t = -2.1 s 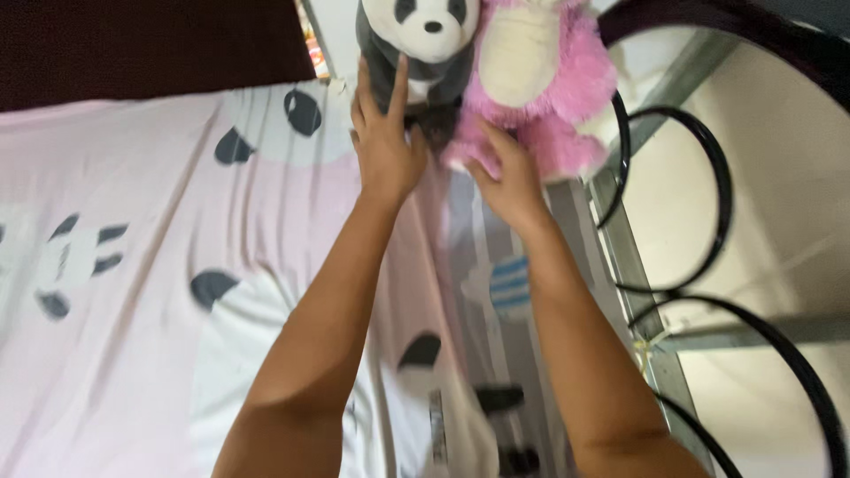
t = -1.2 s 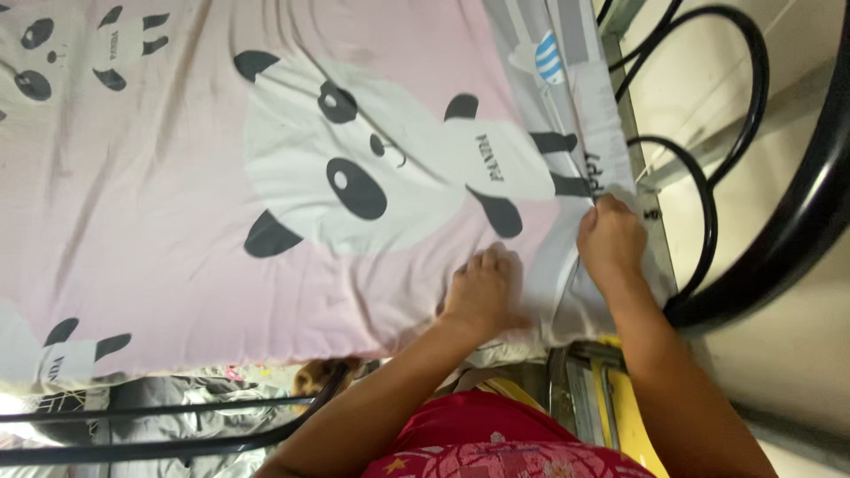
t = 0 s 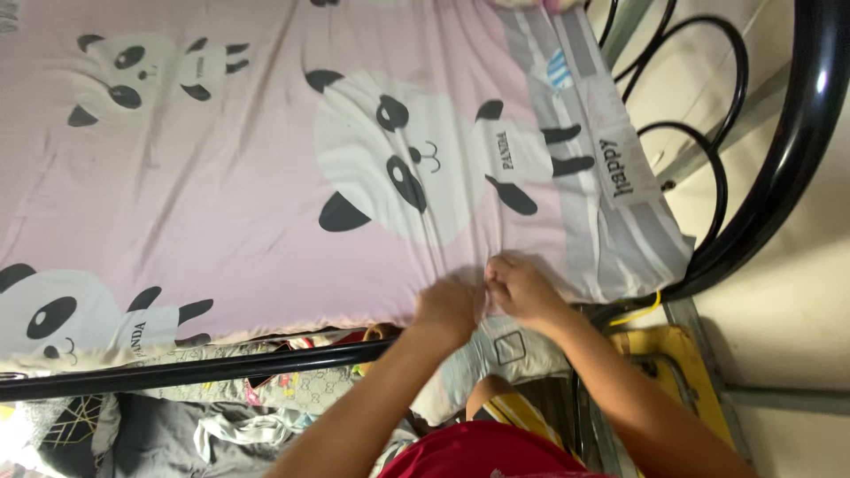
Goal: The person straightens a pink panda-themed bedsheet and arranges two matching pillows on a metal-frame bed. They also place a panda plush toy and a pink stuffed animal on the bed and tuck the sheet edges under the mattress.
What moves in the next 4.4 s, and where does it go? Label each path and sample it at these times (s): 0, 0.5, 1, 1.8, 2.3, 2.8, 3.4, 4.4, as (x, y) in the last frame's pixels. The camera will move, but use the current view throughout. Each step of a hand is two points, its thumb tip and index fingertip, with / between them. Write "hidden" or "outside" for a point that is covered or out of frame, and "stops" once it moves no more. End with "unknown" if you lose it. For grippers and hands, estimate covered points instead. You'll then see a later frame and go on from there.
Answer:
pink panda-print bedsheet: (305, 166) (279, 156) (281, 140) (337, 113) (404, 77) (433, 88) (410, 148) (433, 160)
left hand: (458, 299)/(466, 290) (333, 283)/(335, 280) (326, 310)/(326, 309) (392, 128)/(363, 109) (572, 105)/(557, 86) (567, 132)/(569, 127) (602, 311)/(600, 319) (592, 229)/(629, 231)
right hand: (486, 279)/(489, 274) (354, 293)/(357, 290) (357, 268)/(367, 268) (502, 58)/(510, 24) (543, 80)/(545, 63) (600, 155)/(614, 130) (624, 251)/(625, 266) (701, 236)/(692, 251)

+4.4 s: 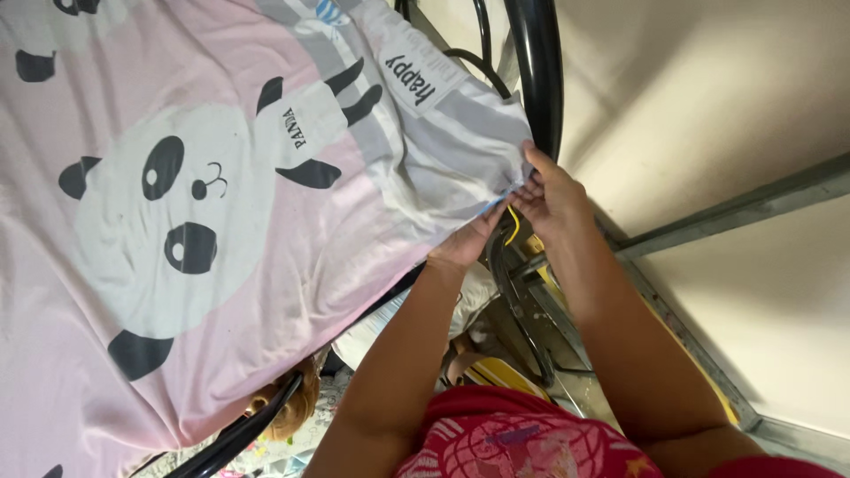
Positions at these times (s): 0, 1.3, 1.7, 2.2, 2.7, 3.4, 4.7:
pink panda-print bedsheet: (212, 212) (211, 197) (215, 187) (188, 211) (164, 261) (157, 310) (148, 293)
left hand: (434, 190)/(472, 172) (418, 183)/(445, 164) (406, 185)/(428, 170) (429, 235)/(445, 230) (422, 266)/(434, 257) (194, 419)/(207, 402) (242, 363)/(253, 366)
right hand: (529, 152)/(531, 168) (468, 209)/(464, 196) (463, 195)/(459, 195) (443, 249)/(439, 267) (432, 239)/(437, 240) (289, 316)/(294, 313) (298, 292)/(290, 288)

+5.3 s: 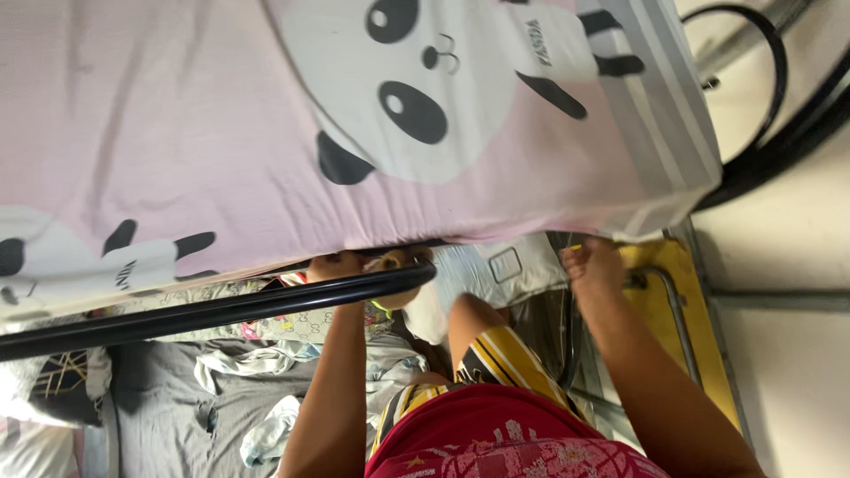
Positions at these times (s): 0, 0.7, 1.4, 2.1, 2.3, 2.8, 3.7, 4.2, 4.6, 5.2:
pink panda-print bedsheet: (305, 126) (352, 149) (372, 133) (315, 172) (315, 172) (199, 180) (228, 143) (206, 71) (203, 93) (190, 136)
left hand: (345, 238)/(346, 249) (561, 206)/(561, 200) (565, 183)/(555, 183) (385, 313)/(395, 304) (286, 329)/(293, 321) (125, 305)/(148, 297) (135, 316)/(160, 306) (154, 300)/(169, 295) (137, 276)/(177, 282) (129, 293)/(154, 315)
right hand: (588, 236)/(580, 238) (638, 180)/(621, 181) (676, 168)/(660, 162) (485, 289)/(478, 301) (387, 368)/(378, 374) (270, 280)/(264, 280) (313, 291)/(311, 286) (315, 287)/(310, 285) (277, 254)/(281, 285) (255, 302)/(250, 308)

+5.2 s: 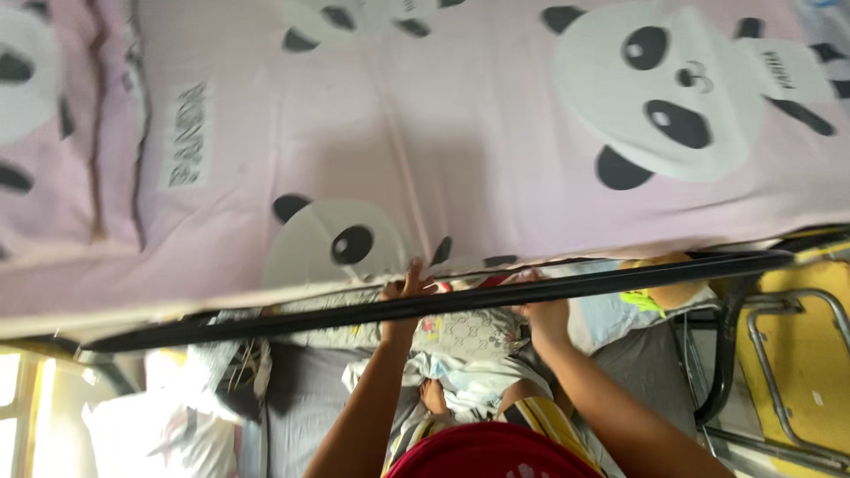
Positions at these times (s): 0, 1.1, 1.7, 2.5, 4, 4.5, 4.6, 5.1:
pink panda-print bedsheet: (438, 146) (426, 123) (430, 119) (425, 120) (395, 165) (406, 185) (410, 187) (420, 184)
left hand: (414, 266)/(421, 288) (229, 205)/(210, 226) (231, 208)/(212, 222) (194, 283)/(178, 294) (202, 311)/(208, 315) (162, 346)/(158, 324) (155, 352)/(147, 338) (130, 349)/(148, 334)
right hand: (519, 281)/(510, 286) (278, 213)/(288, 210) (255, 228)/(263, 203) (255, 298)/(255, 272) (276, 320)/(276, 316) (254, 323)/(261, 318) (258, 326)/(264, 327) (286, 285)/(283, 286)

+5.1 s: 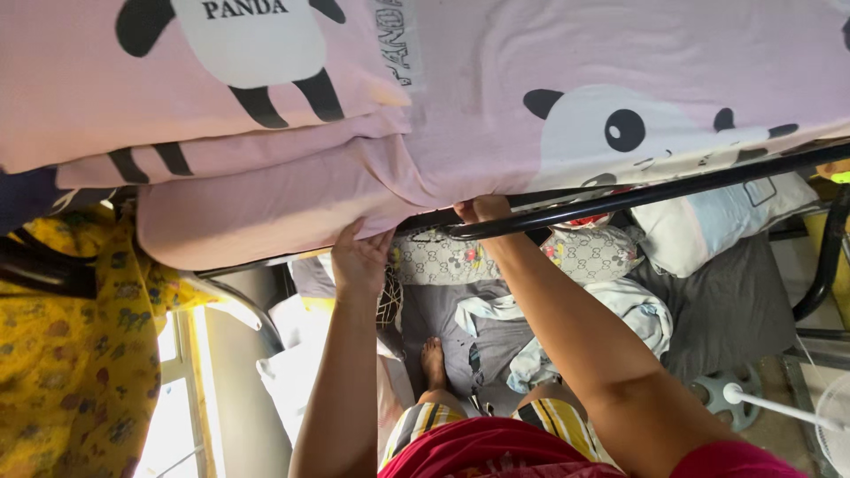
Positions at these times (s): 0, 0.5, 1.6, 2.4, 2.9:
pink panda-print bedsheet: (545, 100) (533, 104) (533, 105) (460, 108) (460, 108)
left hand: (357, 223)/(364, 213) (328, 269)/(339, 270) (348, 211)/(353, 211) (493, 267)/(485, 262) (708, 236)/(688, 226)
right hand: (466, 178)/(466, 178) (471, 174)/(449, 156) (481, 177)/(472, 178) (565, 244)/(552, 245) (718, 258)/(699, 256)

